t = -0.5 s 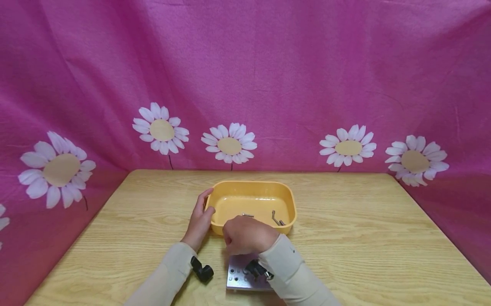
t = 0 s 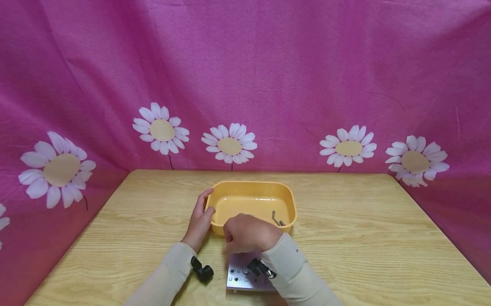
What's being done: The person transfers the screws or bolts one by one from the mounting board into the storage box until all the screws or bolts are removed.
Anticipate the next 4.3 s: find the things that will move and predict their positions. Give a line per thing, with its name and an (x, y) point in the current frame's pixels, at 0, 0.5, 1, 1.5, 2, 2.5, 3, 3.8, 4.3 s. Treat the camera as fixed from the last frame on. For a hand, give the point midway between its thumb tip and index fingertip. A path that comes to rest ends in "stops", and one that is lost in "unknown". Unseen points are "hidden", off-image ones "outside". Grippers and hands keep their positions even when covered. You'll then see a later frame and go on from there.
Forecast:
right hand: (235, 244) (236, 241) (237, 238) (240, 228) (244, 221) (246, 215) (249, 211) (260, 205) (263, 204)

